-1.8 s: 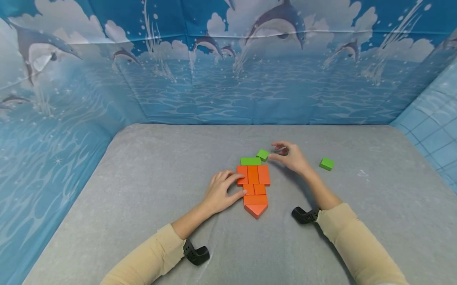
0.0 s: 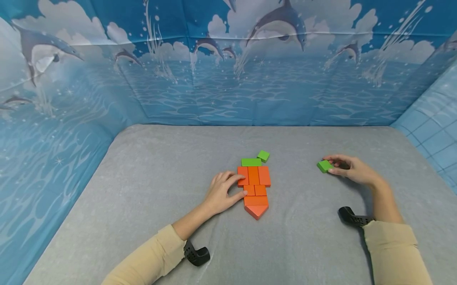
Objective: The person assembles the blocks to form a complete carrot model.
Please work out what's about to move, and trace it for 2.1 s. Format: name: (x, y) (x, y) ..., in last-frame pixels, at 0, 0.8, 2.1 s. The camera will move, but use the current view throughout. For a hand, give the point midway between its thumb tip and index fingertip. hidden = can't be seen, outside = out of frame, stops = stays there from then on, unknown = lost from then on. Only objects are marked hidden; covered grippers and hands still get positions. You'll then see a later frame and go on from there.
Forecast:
small green square block: (325, 166) (279, 148) (241, 152)
right hand: (333, 164) (287, 147) (249, 151)

